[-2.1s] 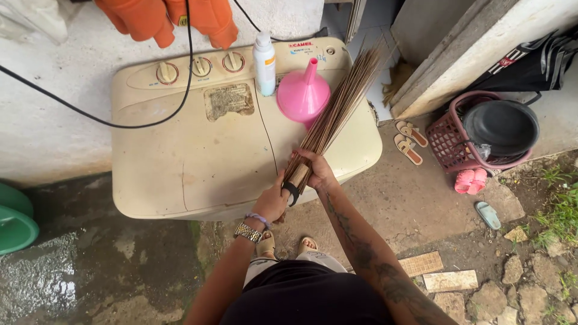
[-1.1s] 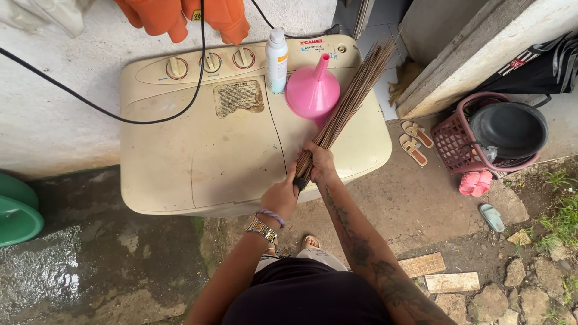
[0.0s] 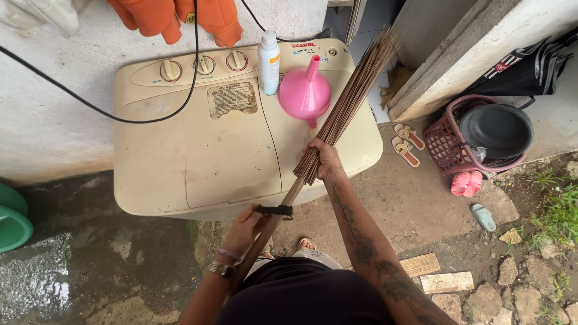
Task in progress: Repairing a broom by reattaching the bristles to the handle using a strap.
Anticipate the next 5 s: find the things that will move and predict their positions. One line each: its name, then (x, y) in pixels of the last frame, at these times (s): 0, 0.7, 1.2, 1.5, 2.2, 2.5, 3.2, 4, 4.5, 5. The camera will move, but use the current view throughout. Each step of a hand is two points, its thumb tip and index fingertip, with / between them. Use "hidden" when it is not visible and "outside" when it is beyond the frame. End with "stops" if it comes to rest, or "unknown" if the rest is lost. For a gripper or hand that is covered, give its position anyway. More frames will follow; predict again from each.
stick broom with wooden handle: (329, 135) (342, 132) (403, 122) (396, 126) (365, 136) (364, 134) (338, 128) (347, 137) (347, 136) (363, 122)
black rubber strap: (275, 210) (297, 221) (232, 282) (266, 241) (298, 163) (273, 132) (283, 135) (295, 138) (293, 116) (326, 189)
left hand: (255, 211)/(263, 209) (300, 223)/(310, 223) (237, 288)/(230, 291) (268, 245)/(264, 241) (333, 131)/(330, 129) (292, 45)/(289, 42) (301, 177)/(304, 171) (317, 150)/(313, 151) (317, 137)/(317, 126) (331, 255)/(336, 236)
right hand: (310, 143)/(311, 143) (327, 132)/(330, 135) (385, 119)/(390, 121) (378, 129)/(382, 128) (351, 142)/(350, 136) (347, 139)/(347, 132) (321, 131)/(319, 131) (330, 138)/(327, 139) (329, 135)/(329, 137) (344, 123)/(347, 122)

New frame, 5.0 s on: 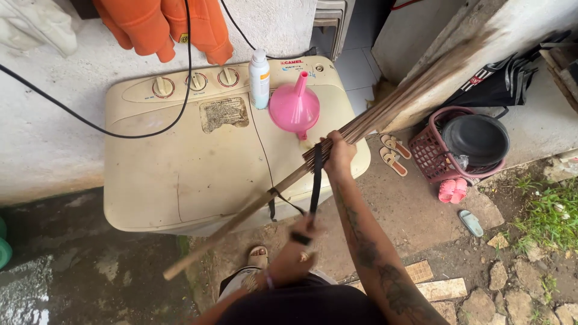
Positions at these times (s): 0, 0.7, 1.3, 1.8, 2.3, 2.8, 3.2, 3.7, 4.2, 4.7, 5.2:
stick broom with wooden handle: (348, 134) (361, 138) (368, 140) (358, 149) (349, 155) (366, 166) (344, 151) (339, 149) (343, 151) (323, 142) (327, 147)
black rubber strap: (314, 199) (303, 205) (318, 207) (312, 218) (324, 182) (254, 191) (257, 187) (314, 163) (258, 200) (276, 188) (290, 195)
left hand: (322, 264)/(326, 245) (265, 189)/(261, 188) (277, 169)/(283, 161) (322, 207)/(323, 210) (317, 191)/(314, 190) (247, 146)/(248, 142) (275, 155)/(274, 156) (316, 192)/(314, 190) (263, 156)/(258, 151) (300, 129)/(300, 117) (299, 194)/(291, 198)
right hand: (330, 134)/(332, 134) (347, 136)/(344, 139) (351, 140)/(350, 139) (342, 153)/(342, 146) (333, 161)/(331, 152) (348, 167)/(350, 157) (328, 154)/(329, 149) (321, 152)/(318, 156) (325, 153)/(328, 148) (305, 149)/(301, 149) (307, 148)/(307, 152)

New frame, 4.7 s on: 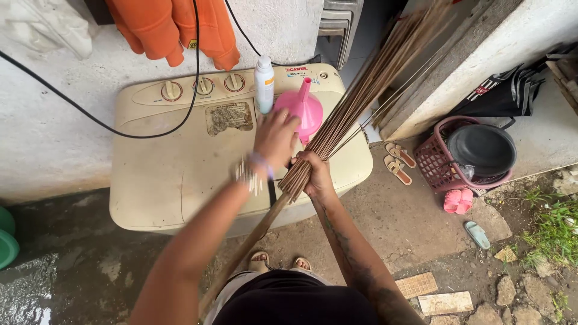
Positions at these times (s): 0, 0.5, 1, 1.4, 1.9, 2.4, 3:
stick broom with wooden handle: (320, 148) (324, 153) (326, 160) (326, 161) (334, 162) (335, 162) (341, 167)
black rubber strap: (272, 191) (289, 200) (295, 203) (303, 202) (313, 218) (303, 183) (311, 189)
left hand: (297, 135)/(296, 123) (297, 199)/(290, 203) (298, 214)/(290, 201) (308, 207)/(305, 206) (309, 221)/(312, 213) (300, 163)/(297, 167) (305, 175)/(307, 178)
right hand: (302, 154)/(299, 154) (305, 154)/(304, 157) (308, 160)/(307, 163) (309, 162)/(308, 163) (316, 162)/(314, 165) (316, 162)/(312, 162) (323, 169)/(324, 163)

